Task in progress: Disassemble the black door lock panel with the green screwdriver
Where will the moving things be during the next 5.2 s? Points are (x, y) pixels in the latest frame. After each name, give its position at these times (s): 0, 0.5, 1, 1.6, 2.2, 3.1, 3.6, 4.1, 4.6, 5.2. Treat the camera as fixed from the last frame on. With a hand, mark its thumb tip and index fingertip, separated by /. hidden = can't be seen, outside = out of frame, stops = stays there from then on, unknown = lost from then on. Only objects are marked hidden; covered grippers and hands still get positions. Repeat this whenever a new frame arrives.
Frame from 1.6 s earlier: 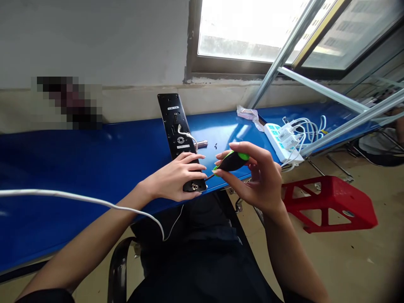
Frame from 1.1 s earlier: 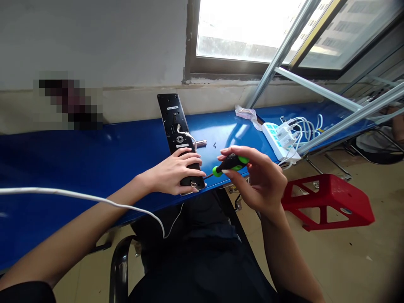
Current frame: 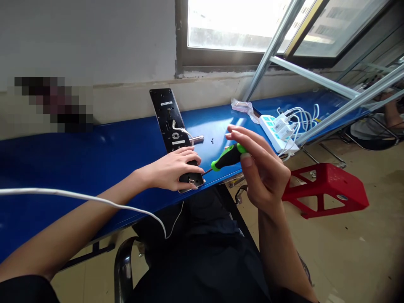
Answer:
green and black screwdriver: (227, 157) (223, 158) (225, 159) (223, 154) (225, 151) (221, 161) (218, 161) (243, 139) (257, 107) (244, 113)
left hand: (196, 188)/(204, 175) (197, 188)/(205, 175) (196, 188)/(205, 177) (196, 189)/(205, 172) (197, 188)/(204, 174) (196, 188)/(205, 174) (196, 188)/(205, 174) (196, 185)/(210, 157) (212, 134)/(210, 135) (209, 143)/(211, 142)
right hand: (244, 157)/(234, 134) (231, 160)/(231, 139) (220, 165)/(230, 145) (237, 156)/(227, 134) (226, 157)/(233, 135) (214, 168)/(222, 143) (214, 172)/(217, 149) (227, 154)/(259, 117) (243, 118)/(267, 88) (234, 121)/(251, 99)

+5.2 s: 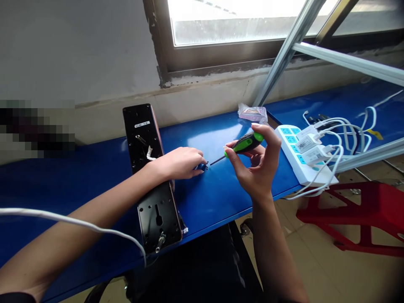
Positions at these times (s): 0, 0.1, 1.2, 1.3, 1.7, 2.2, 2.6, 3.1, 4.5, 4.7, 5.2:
green and black screwdriver: (241, 146) (238, 145) (234, 188) (218, 207) (181, 260) (192, 248) (174, 277) hidden hidden outside outside
small black screw: (206, 168) (206, 168) (184, 186) (176, 194) (157, 218) (150, 226) (149, 227) hidden hidden hidden hidden
left hand: (200, 172)/(205, 168) (200, 172)/(206, 167) (183, 191)/(182, 185) (176, 199)/(177, 193) (155, 223)/(153, 218) (154, 229)/(151, 226) (151, 233)/(150, 229) (133, 258)/(147, 258) (131, 248)/(145, 249) (133, 247)/(146, 246) (134, 246)/(146, 244)

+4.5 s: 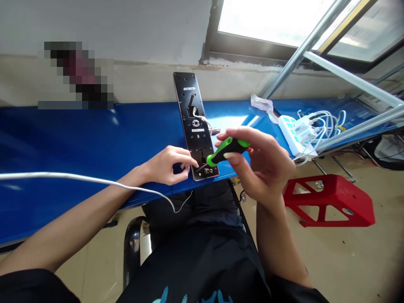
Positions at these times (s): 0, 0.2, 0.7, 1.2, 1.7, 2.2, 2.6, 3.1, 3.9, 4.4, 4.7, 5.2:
green and black screwdriver: (225, 151) (230, 154) (231, 152) (246, 150) (240, 153) (238, 153) (238, 152) (236, 152) (229, 154) (228, 154) (224, 151) (225, 153)
left hand: (187, 170)/(199, 170) (187, 170)/(198, 169) (187, 171)/(198, 169) (192, 173)/(201, 168) (191, 175)/(198, 172) (191, 175)/(199, 172) (190, 175)/(199, 172) (191, 175)/(199, 173) (195, 180)/(199, 169) stops
right hand: (225, 159)/(232, 133) (217, 163)/(231, 138) (218, 160)/(227, 135) (232, 162)/(248, 129) (228, 161)/(242, 133) (227, 158)/(240, 134) (225, 157)/(240, 132) (220, 160)/(240, 133) (239, 159)/(240, 135) (230, 163)/(237, 137) (229, 156)/(239, 133) (226, 162)/(234, 135)

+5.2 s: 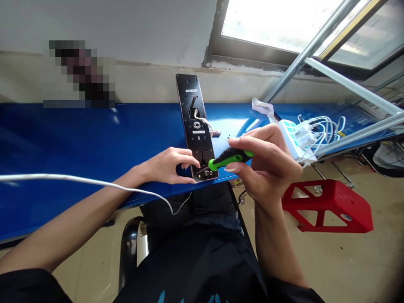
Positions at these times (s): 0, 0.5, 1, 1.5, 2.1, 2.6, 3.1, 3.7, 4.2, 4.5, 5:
green and black screwdriver: (226, 157) (225, 152) (222, 151) (219, 154) (226, 153) (283, 136) (281, 132) (273, 124) (288, 119) (290, 115) (261, 110)
small black screw: hidden hidden hidden hidden hidden hidden hidden (228, 139) (230, 137) (225, 138) (206, 143)
left hand: (195, 183)/(199, 169) (195, 182)/(199, 169) (195, 182)/(199, 170) (195, 182)/(198, 170) (195, 182)/(199, 170) (213, 156)/(215, 156) (227, 141)/(226, 138) (225, 142)/(226, 139) (231, 139)/(227, 139) (224, 139)/(219, 139) (208, 144)/(203, 146)
right hand: (227, 166)/(235, 140) (246, 155)/(231, 130) (236, 155)/(232, 124) (224, 161)/(230, 133) (214, 164)/(235, 137) (262, 143)/(310, 116) (266, 134)/(296, 120) (259, 127)/(285, 115) (264, 124)/(308, 105) (262, 124)/(315, 97) (240, 121)/(284, 85)

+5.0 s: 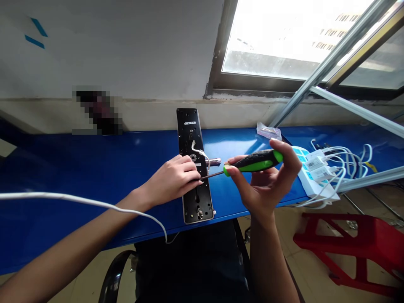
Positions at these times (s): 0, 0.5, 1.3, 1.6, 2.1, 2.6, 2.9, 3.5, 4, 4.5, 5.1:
green and black screwdriver: (249, 163) (211, 173) (192, 180) (195, 177) (199, 180) (196, 176) (196, 175) (192, 175) (190, 180) (191, 180) (183, 173)
left hand: (201, 181)/(198, 181) (182, 199)/(190, 187) (184, 196)/(188, 180) stops
right hand: (230, 169)/(272, 143) (195, 184)/(219, 155) (193, 189)/(200, 163) (204, 178)/(203, 158) (197, 186)/(204, 163) (210, 173)/(201, 153) (198, 178)/(202, 161) (211, 173)/(196, 150) (204, 178)/(195, 160) (193, 182)/(194, 159) (202, 172)/(182, 149)

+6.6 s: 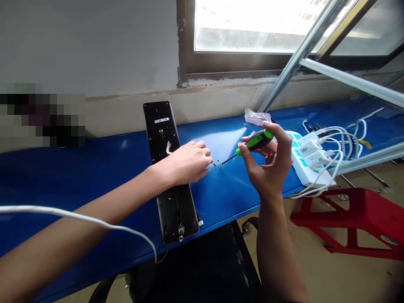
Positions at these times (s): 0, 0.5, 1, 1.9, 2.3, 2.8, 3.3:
green and black screwdriver: (252, 142) (253, 138) (240, 142) (206, 158) (214, 159) (221, 157) (193, 163)
small black screw: (214, 165) (214, 165) (187, 172) (168, 180) (169, 181) (173, 184) hidden
left hand: (208, 170)/(206, 167) (212, 164)/(211, 159) (181, 178)/(186, 169) (164, 185)/(163, 183) (166, 186)/(166, 185) (171, 189)/(171, 188) (181, 191)/(180, 176)
right hand: (240, 149)/(263, 125) (241, 144)/(264, 120) (224, 150)/(266, 114) (196, 160)/(226, 131) (203, 161)/(233, 136) (209, 155)/(241, 136) (181, 170)/(195, 136)

